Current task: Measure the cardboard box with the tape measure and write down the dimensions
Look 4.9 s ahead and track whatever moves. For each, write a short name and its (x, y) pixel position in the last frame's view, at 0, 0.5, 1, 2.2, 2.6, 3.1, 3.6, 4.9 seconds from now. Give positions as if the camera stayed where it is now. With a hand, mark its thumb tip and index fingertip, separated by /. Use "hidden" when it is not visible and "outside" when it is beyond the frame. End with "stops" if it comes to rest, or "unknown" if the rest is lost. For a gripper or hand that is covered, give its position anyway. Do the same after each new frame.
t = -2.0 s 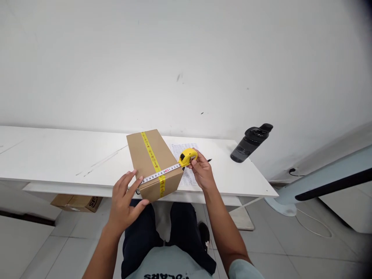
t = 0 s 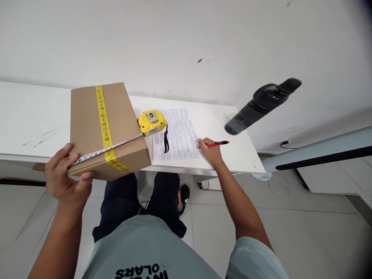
cardboard box with yellow tape: (107, 132) (107, 133) (101, 135) (98, 137) (98, 138) (98, 136) (94, 137) (63, 141)
yellow tape measure: (152, 122) (153, 123) (153, 123) (152, 124) (153, 124) (152, 124) (152, 124) (144, 126)
red and black pen: (215, 144) (216, 144) (215, 145) (218, 144) (218, 144) (219, 145) (217, 143) (196, 149)
right hand: (199, 140)/(204, 149) (199, 142)/(203, 150) (200, 142)/(203, 150) (201, 141)/(204, 149) (201, 142)/(206, 150) (202, 141)/(205, 149) (201, 142)/(206, 150) (196, 143)/(193, 140)

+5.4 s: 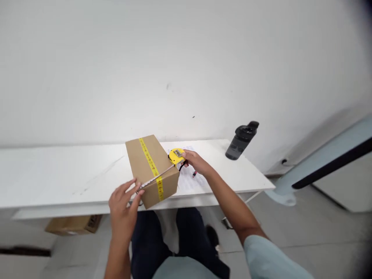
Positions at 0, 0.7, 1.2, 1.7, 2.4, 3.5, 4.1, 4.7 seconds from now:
cardboard box with yellow tape: (152, 169) (152, 169) (152, 169) (152, 169) (152, 169) (150, 162) (143, 170) (143, 170)
yellow tape measure: (177, 156) (169, 169) (196, 155) (184, 160) (195, 161) (208, 214) (187, 206) (201, 169)
left hand: (141, 190)/(141, 182) (159, 184)/(163, 178) (118, 188)/(120, 182) (142, 203)/(139, 185) (167, 213)/(172, 213) (166, 175)/(168, 170) (154, 212)/(155, 201) (89, 192)/(89, 185)
right hand: (179, 153)/(176, 157) (168, 180)/(166, 164) (194, 164)/(195, 153) (183, 169)/(183, 152) (202, 161)/(196, 158) (219, 208)/(205, 205) (193, 206)/(184, 201) (201, 170)/(201, 166)

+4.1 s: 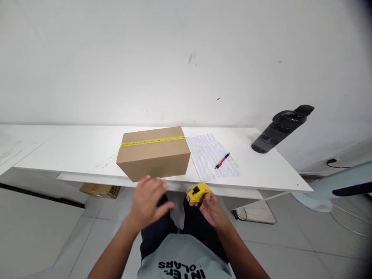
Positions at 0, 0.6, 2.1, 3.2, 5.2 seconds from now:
yellow tape measure: (198, 193) (219, 159) (202, 143) (200, 143) (159, 209)
left hand: (165, 195)/(166, 185) (106, 169)/(105, 163) (114, 159)/(111, 156) (117, 159)/(115, 151) (153, 128)/(149, 125)
right hand: (205, 195)/(195, 188) (219, 159)/(219, 155) (201, 144)/(203, 136) (200, 143)/(201, 137) (161, 228)/(151, 203)

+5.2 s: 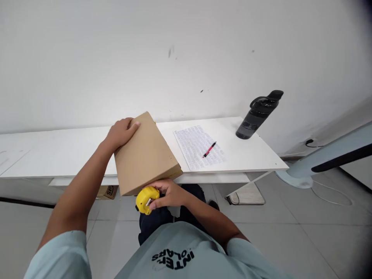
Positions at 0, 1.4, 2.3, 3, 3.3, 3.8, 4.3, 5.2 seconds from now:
yellow tape measure: (147, 199) (183, 170) (185, 145) (184, 144) (186, 147) (187, 155) (184, 151) (184, 157)
left hand: (138, 125)/(135, 123) (141, 198)/(137, 190) (120, 182)/(121, 174) (139, 178)/(130, 167) (139, 179)/(130, 169) (139, 178)/(130, 167) stops
right hand: (149, 214)/(140, 195) (185, 170)/(182, 169) (186, 148)/(184, 139) (185, 148)/(183, 136) (193, 155)/(191, 141) (194, 161)/(195, 150) (190, 157)/(190, 145) (221, 147)/(212, 140)

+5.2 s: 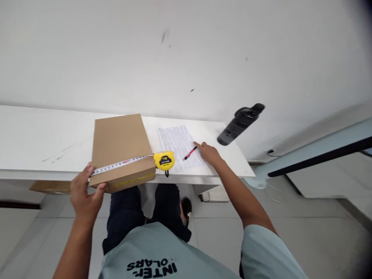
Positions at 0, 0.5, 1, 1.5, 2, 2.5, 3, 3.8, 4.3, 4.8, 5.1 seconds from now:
cardboard box with yellow tape: (122, 152) (127, 148) (131, 142) (132, 142) (131, 141) (131, 141) (130, 142) (130, 143) (130, 146) stops
yellow tape measure: (164, 160) (164, 156) (165, 150) (166, 151) (165, 150) (166, 151) (166, 151) (168, 151) (168, 154) (165, 152) (156, 147)
red and black pen: (191, 153) (204, 152) (220, 152) (220, 152) (221, 152) (222, 152) (222, 152) (223, 152) (199, 156) (195, 157) (195, 157)
left hand: (107, 180)/(94, 167) (110, 175)/(93, 161) (117, 167)/(99, 151) (119, 168)/(100, 152) (117, 167)/(100, 152) (117, 168)/(100, 152) (116, 168)/(100, 153) (116, 167)/(101, 153) (115, 168)/(105, 156) (113, 168)/(103, 157) (112, 168)/(102, 157)

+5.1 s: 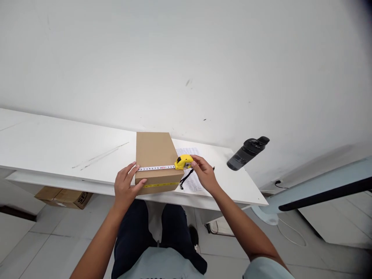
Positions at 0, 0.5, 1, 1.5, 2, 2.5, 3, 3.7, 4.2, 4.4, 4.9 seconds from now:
yellow tape measure: (184, 162) (149, 166) (193, 162) (197, 164) (197, 207) (196, 219) (185, 209) (198, 151) (191, 147) (195, 146) (180, 209)
left hand: (143, 177)/(139, 165) (141, 179)/(139, 169) (140, 182)/(139, 170) (140, 180)/(144, 175) (190, 222)/(186, 206) (183, 170)/(176, 164) (150, 196)/(155, 179) (114, 182)/(118, 176) (127, 182)/(129, 170) (127, 181)/(128, 177) (173, 222)/(174, 221)
right hand: (192, 163)/(189, 157) (149, 177)/(147, 150) (189, 166)/(186, 155) (195, 170)/(193, 156) (200, 213)/(196, 194) (204, 217)/(196, 209) (188, 212)/(184, 197) (195, 155)/(198, 145) (190, 151)/(191, 141) (194, 150)/(197, 140) (182, 215)/(178, 199)

